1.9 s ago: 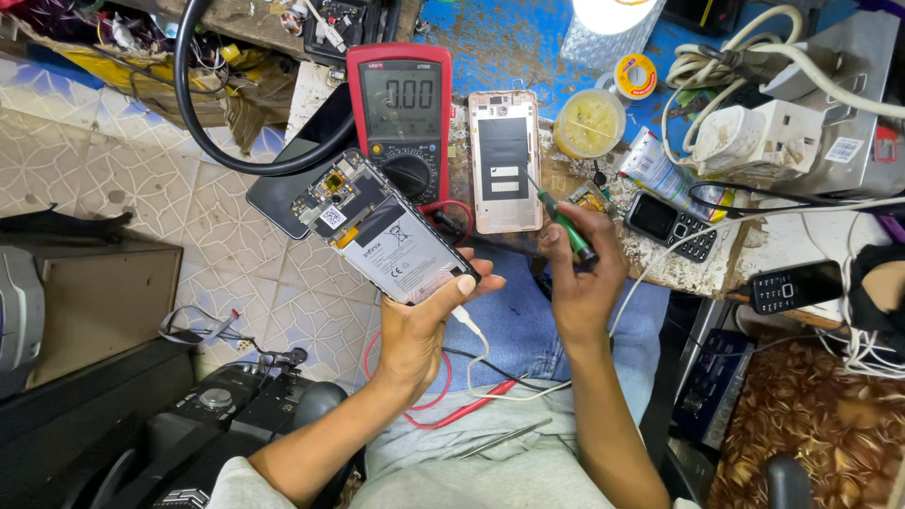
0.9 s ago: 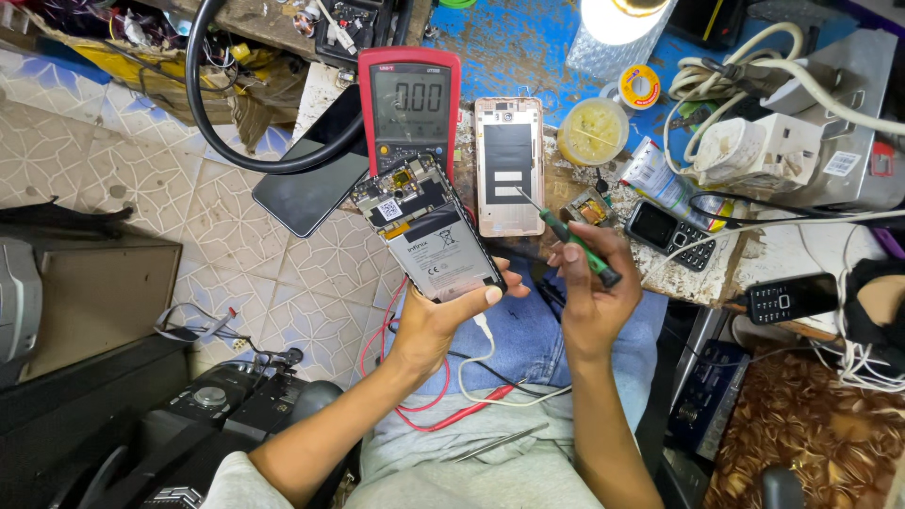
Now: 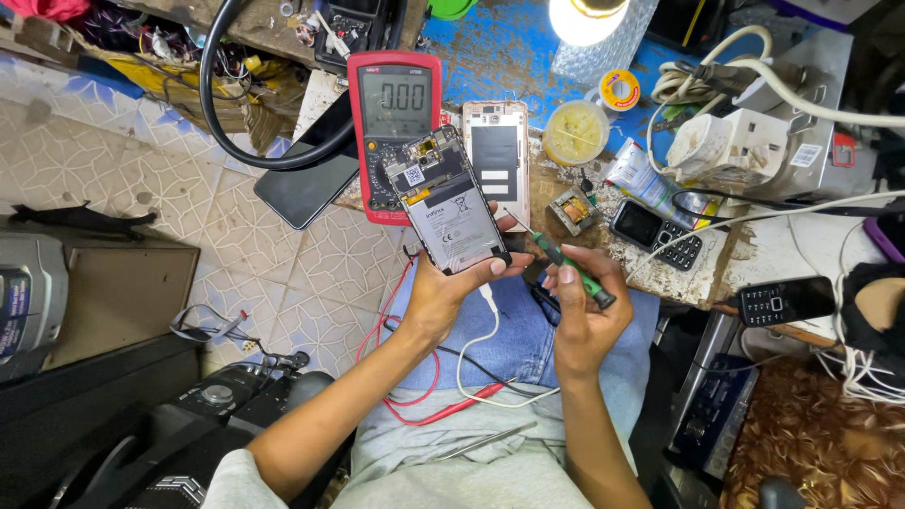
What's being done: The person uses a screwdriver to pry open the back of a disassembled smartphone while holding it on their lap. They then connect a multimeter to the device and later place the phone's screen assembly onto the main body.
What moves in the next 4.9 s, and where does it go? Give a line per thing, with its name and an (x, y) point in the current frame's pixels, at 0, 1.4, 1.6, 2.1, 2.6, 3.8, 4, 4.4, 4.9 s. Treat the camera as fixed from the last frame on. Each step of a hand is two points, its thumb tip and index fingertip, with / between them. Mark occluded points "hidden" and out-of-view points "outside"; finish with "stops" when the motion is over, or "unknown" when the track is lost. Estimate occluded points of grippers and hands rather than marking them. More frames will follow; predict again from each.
opened smartphone with exposed battery: (447, 205) (428, 212) (423, 213) (424, 215) (425, 214) (421, 213) (423, 216) (426, 221) (391, 220)
green and black screwdriver: (566, 264) (573, 332) (560, 337) (550, 339) (549, 338) (547, 335) (550, 331) (544, 301) (507, 288)
left hand: (508, 264)/(496, 204) (487, 273)/(482, 211) (484, 274)/(479, 215) (481, 276)/(478, 215) (478, 277)/(478, 216) (483, 273)/(475, 213) (488, 271)/(481, 220) (485, 270)/(480, 223) (451, 267)/(453, 228)
right hand: (568, 268)/(567, 251) (571, 339)/(583, 323) (557, 347)/(565, 335) (546, 346)/(553, 333) (545, 347)/(549, 334) (542, 345)/(543, 335) (544, 338)/(542, 330) (543, 312)/(566, 305) (497, 292)/(528, 293)

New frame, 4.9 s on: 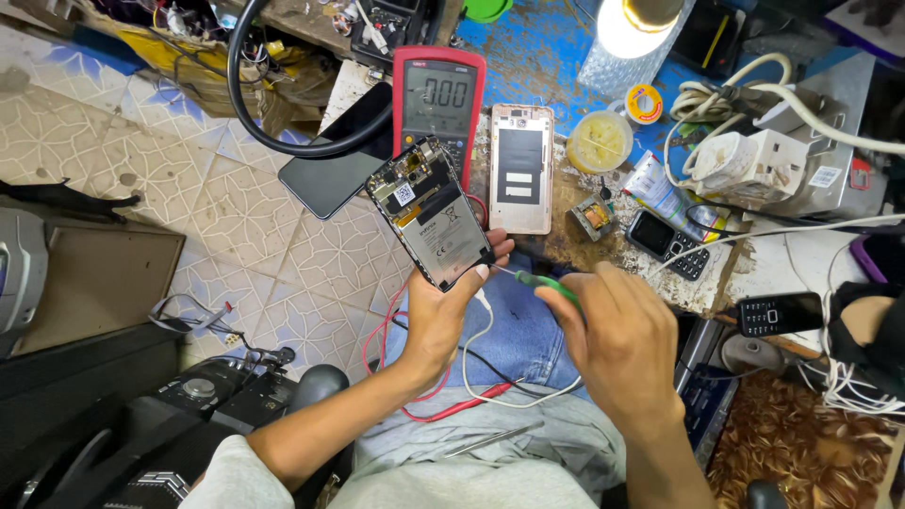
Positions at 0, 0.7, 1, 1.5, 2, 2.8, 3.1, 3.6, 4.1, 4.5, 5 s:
opened smartphone with exposed battery: (430, 215) (413, 209) (417, 210) (416, 210) (422, 212) (429, 214) (445, 220) (451, 231) stops
green and black screwdriver: (549, 287) (543, 290) (545, 291) (540, 294) (542, 294) (593, 329) (651, 390) (565, 315) (561, 315) (556, 308) (549, 305)
left hand: (489, 264)/(489, 226) (477, 256)/(482, 226) (484, 260)/(485, 225) (479, 261)/(478, 220) (484, 262)/(483, 224) (494, 273)/(495, 221) (499, 286)/(503, 227) (508, 303)/(517, 240) stops
right hand: (540, 291)/(568, 293) (533, 298)/(569, 310) (536, 298)/(566, 303) (535, 303)/(549, 284) (530, 299)/(555, 300) (574, 330)/(605, 326) (691, 373)/(674, 378) (536, 296)/(526, 295) (530, 294)/(522, 300) (522, 287)/(512, 296) (515, 286)/(506, 297)

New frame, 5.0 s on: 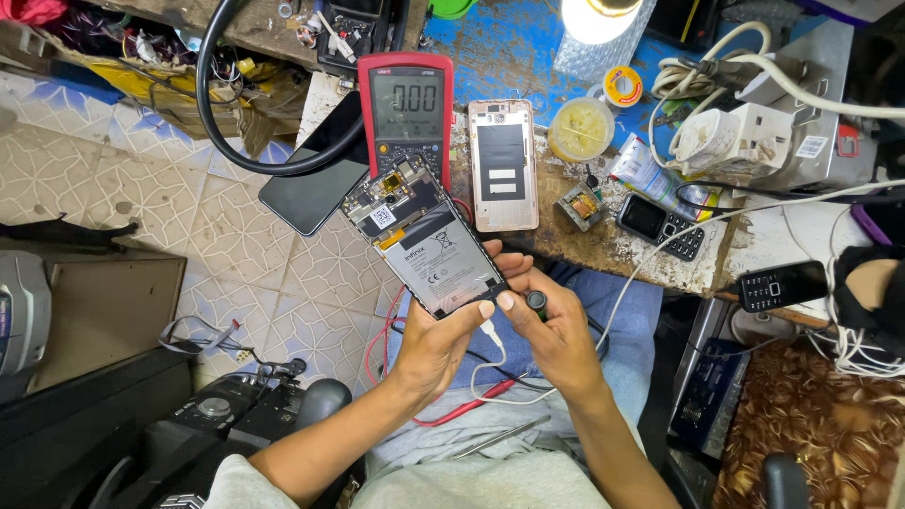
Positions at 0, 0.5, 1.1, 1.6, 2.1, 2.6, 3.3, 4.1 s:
green and black screwdriver: (536, 304) (590, 328) (569, 324) (545, 308) (531, 314) (542, 312) (541, 310) (558, 315)
left hand: (497, 308)/(496, 242) (485, 293)/(483, 235) (488, 292)/(482, 234) (483, 287)/(475, 230) (485, 283)/(478, 229) (488, 282)/(479, 229) stops
right hand: (500, 288)/(492, 299) (625, 346)/(602, 320) (582, 335)/(601, 332) (552, 326)/(552, 278) (552, 340)/(550, 327) (553, 329)/(557, 314) (554, 328)/(559, 322) (570, 329)/(579, 326)

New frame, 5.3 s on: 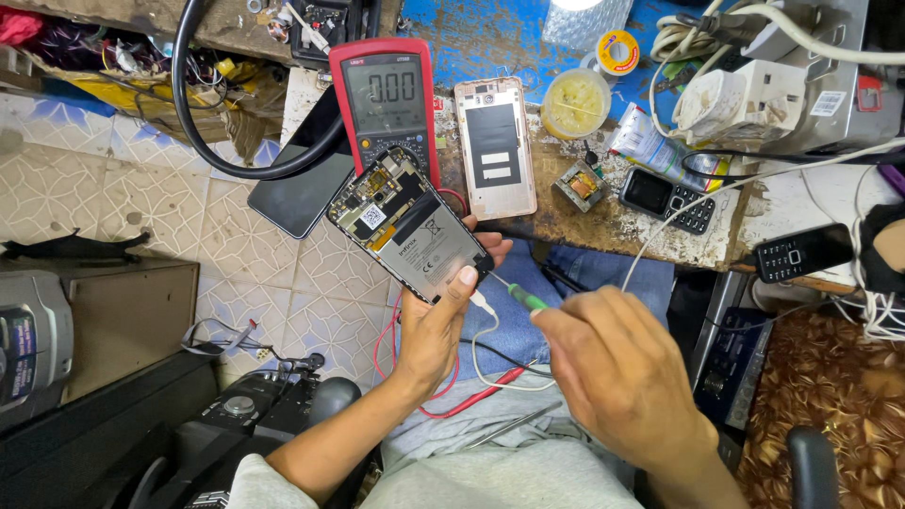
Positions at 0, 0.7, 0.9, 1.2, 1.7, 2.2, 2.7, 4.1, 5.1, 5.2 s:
opened smartphone with exposed battery: (410, 226) (411, 223) (410, 222) (412, 225) (422, 228) (424, 226) (421, 230) (432, 237) (427, 249) (426, 251)
green and black screwdriver: (532, 303) (546, 313) (554, 317) (589, 316) (542, 291) (539, 286) (549, 289) (549, 325) (644, 342) (666, 383)
left hand: (472, 270)/(471, 221) (474, 270)/(474, 219) (473, 269)/(473, 218) (484, 279)/(477, 220) (490, 289)/(486, 230) (491, 284)/(486, 225) (482, 284)/(480, 229) (465, 285)/(496, 249) (430, 275)/(497, 268) (424, 272)/(496, 271)
right hand: (549, 331)/(544, 316) (558, 324)/(566, 324) (568, 327)/(574, 328) (588, 322)/(613, 314) (514, 285)/(513, 297) (510, 282)/(513, 297) (514, 279)/(516, 277) (510, 296)/(519, 280) (646, 347)/(612, 317) (745, 417)/(644, 339)

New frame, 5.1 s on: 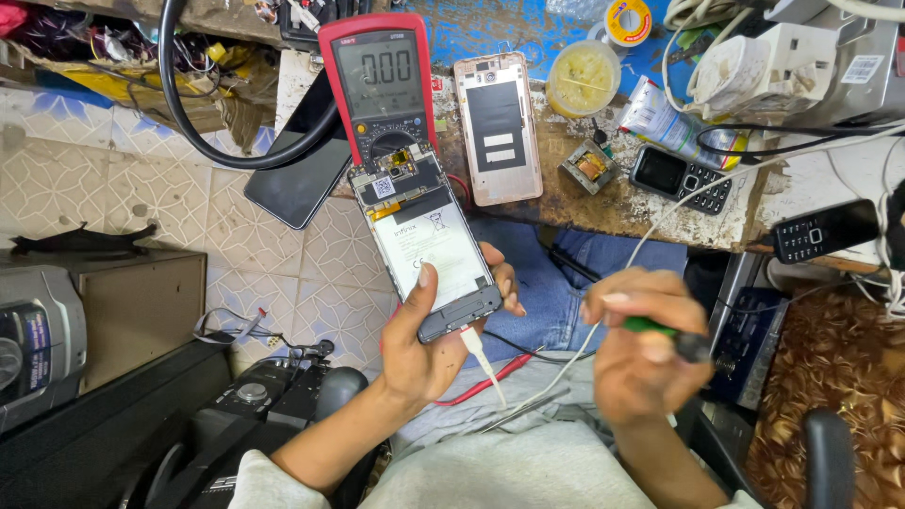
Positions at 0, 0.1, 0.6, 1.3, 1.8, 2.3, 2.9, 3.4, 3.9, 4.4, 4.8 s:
opened smartphone with exposed battery: (424, 240) (424, 242) (439, 255) (421, 251) (421, 248) (410, 246) (417, 247) (418, 245) (426, 246) (431, 242) (431, 240)
green and black screwdriver: (653, 334) (677, 379) (592, 279) (586, 340) (586, 355) (642, 321) (604, 309) (607, 305) stops
left hand: (428, 268)/(498, 258) (422, 264)/(497, 261) (429, 264)/(505, 274) (446, 318)/(509, 283) (449, 314)/(504, 276) (412, 291)/(494, 262) (406, 272)/(487, 255) (408, 272)/(487, 254) (426, 286)/(501, 264) (428, 285)/(511, 267) (420, 281)/(506, 263)
right hand: (656, 339)/(619, 308) (763, 417)/(654, 331) (583, 283)/(611, 250) (569, 364)/(594, 319) (571, 382)/(595, 340) (682, 319)/(693, 300) (660, 313)/(643, 302) (667, 305)/(645, 295) (666, 305)/(642, 292) (675, 295)/(645, 292) (673, 289)/(644, 289)

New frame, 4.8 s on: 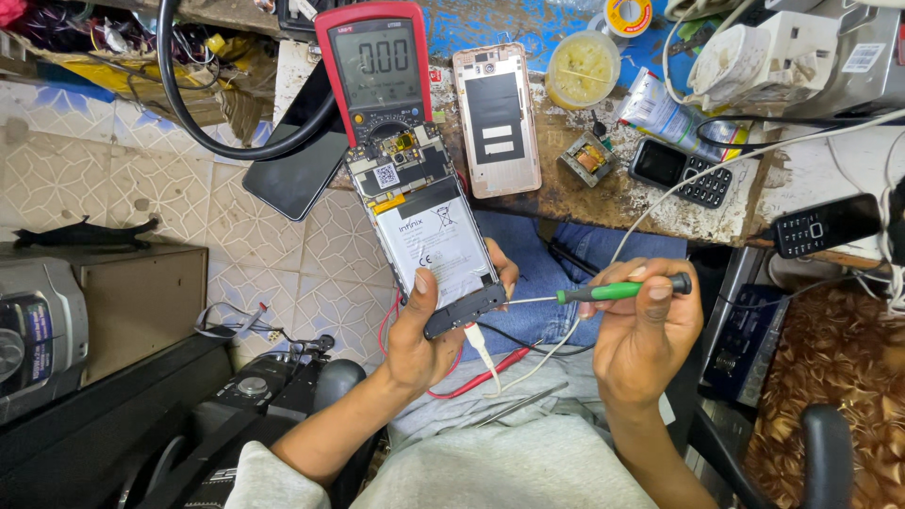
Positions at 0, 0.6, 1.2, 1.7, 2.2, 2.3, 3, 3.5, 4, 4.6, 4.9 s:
opened smartphone with exposed battery: (426, 229) (421, 229) (434, 226) (438, 228) (438, 225) (439, 223) (430, 231) (390, 214) (393, 223) stops
green and black screwdriver: (604, 293) (650, 302) (555, 266) (551, 270) (556, 269) (558, 265) (551, 274) (602, 325) (579, 322) (603, 292) (600, 290)
left hand: (414, 269)/(502, 253) (487, 302)/(505, 249) (510, 298)/(505, 235) (519, 300)/(516, 235) (511, 306)/(500, 237) (512, 305)/(500, 238) (529, 296)/(524, 279) (481, 265)/(485, 237) (484, 270)/(491, 277) stops
right hand: (669, 279)/(640, 280) (724, 295)/(687, 289) (564, 292)/(561, 259) (522, 274)/(518, 283) (534, 282)/(525, 294) (537, 283)/(525, 292) (520, 275)/(516, 283) (622, 352)/(639, 334) (604, 336)/(613, 317) (646, 290)/(637, 293) (641, 287)/(634, 291)

